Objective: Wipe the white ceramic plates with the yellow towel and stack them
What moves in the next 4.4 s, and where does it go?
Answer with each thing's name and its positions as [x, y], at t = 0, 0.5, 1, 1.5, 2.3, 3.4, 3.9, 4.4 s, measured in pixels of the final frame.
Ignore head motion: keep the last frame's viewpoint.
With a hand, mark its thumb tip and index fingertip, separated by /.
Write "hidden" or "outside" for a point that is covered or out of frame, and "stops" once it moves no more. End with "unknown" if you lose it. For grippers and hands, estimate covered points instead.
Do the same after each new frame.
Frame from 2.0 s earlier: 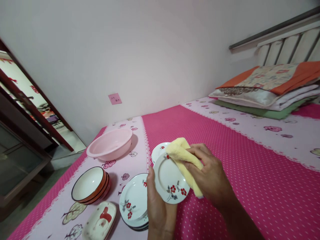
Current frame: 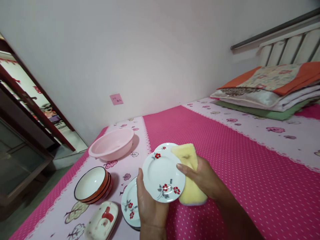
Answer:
yellow towel: [190, 174] [192, 168] [188, 172] [200, 174] [180, 177] [207, 162] [224, 157] [234, 155]
small white plate with red flowers: [163, 176] [173, 172] [170, 172] [162, 174] [170, 184] [138, 173] [155, 170] [163, 169]
left hand: [144, 168]/[154, 157] [173, 173]/[155, 157] [175, 181]/[163, 156] [141, 174]/[157, 156] [163, 171]/[166, 160] [117, 179]/[131, 158] [165, 171]/[143, 157] [166, 167]/[151, 157]
right hand: [178, 163]/[176, 157] [182, 161]/[182, 153] [176, 168]/[178, 157] [191, 155]/[188, 155] [191, 188]/[168, 177] [207, 159]/[201, 150] [221, 150]/[222, 140] [231, 148]/[235, 137]

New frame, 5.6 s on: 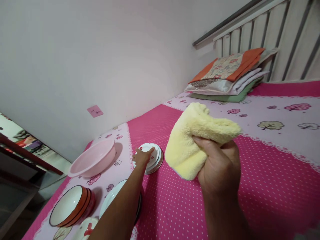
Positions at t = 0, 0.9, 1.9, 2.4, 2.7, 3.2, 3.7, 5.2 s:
yellow towel: [194, 139] [180, 143] [178, 144] [177, 144] [178, 144] [175, 145] [173, 146] [179, 191]
right hand: [193, 134]/[193, 121] [179, 138]/[180, 131] [177, 138]/[178, 132] [176, 139]/[176, 133] [177, 138]/[177, 132] [174, 139]/[174, 133] [171, 142]/[173, 135] [176, 194]/[172, 186]

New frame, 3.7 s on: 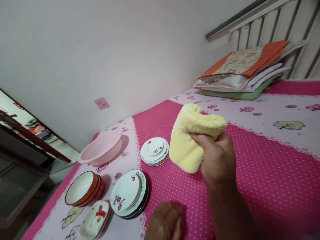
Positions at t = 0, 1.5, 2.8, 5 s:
yellow towel: [191, 136] [186, 182] stops
left hand: [172, 213]/[182, 205] [158, 219]/[162, 223] [159, 220]/[162, 225] [115, 183]/[113, 181]
right hand: [190, 131]/[191, 124] [183, 185]/[179, 178] [184, 189]/[180, 181] [184, 188]/[179, 179]

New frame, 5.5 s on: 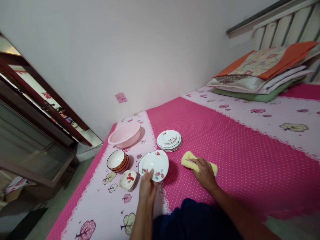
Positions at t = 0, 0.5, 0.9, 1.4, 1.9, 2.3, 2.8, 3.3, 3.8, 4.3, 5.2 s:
yellow towel: [195, 163] [198, 162] [197, 163] [199, 163] [190, 170] [184, 167] [175, 177] [191, 181] [179, 169] [195, 181] [178, 169]
small white plate with red flowers: [153, 167] [178, 168] [178, 172] [178, 174] stops
left hand: [154, 169]/[153, 164] [177, 175]/[172, 162] [173, 176]/[172, 166] [164, 172]/[169, 165] [167, 171]/[172, 164] [168, 171]/[173, 164] [167, 173]/[170, 167] [168, 171]/[174, 166] [171, 172]/[174, 166] [169, 172]/[175, 166] [169, 172]/[172, 165]
right hand: [192, 166]/[189, 160] [192, 165]/[189, 159] [191, 167]/[189, 160] [201, 163]/[197, 159] [190, 172]/[186, 163] [184, 169]/[180, 159] [178, 182]/[168, 178] [192, 184]/[183, 180] [177, 170]/[172, 164] [193, 182]/[185, 178] [177, 171]/[170, 162]

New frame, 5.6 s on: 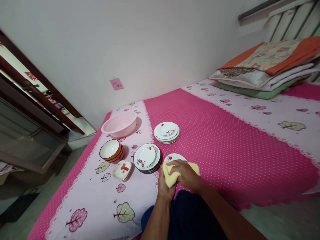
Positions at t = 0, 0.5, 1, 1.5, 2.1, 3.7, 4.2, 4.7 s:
yellow towel: [175, 173] [194, 165] [175, 167] [191, 172] [192, 163] [192, 154] [196, 158] [200, 162]
right hand: [179, 176]/[169, 176] [194, 168]/[185, 164] [173, 167]/[168, 163] [189, 171]/[183, 171] [194, 159]/[189, 152] [194, 149]/[191, 145] unknown

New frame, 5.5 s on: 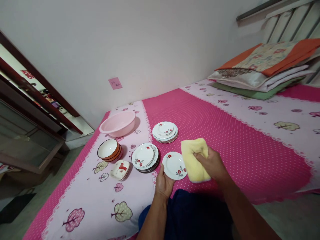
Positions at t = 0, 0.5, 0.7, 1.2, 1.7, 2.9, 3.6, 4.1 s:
yellow towel: [195, 159] [179, 163] [174, 163] [175, 175] [185, 159] [174, 182] [172, 160] [183, 178]
left hand: [163, 162]/[168, 156] [164, 162]/[170, 156] [164, 162]/[170, 157] [165, 162]/[172, 163] [164, 162]/[169, 157] [164, 163]/[173, 162] [164, 162]/[169, 157] [165, 162]/[171, 158]
right hand: [193, 154]/[194, 148] [180, 160]/[179, 156] [176, 161]/[172, 156] [178, 173]/[173, 174] [189, 161]/[183, 155] [178, 182]/[170, 180] [174, 162]/[166, 155] [184, 178]/[179, 180]

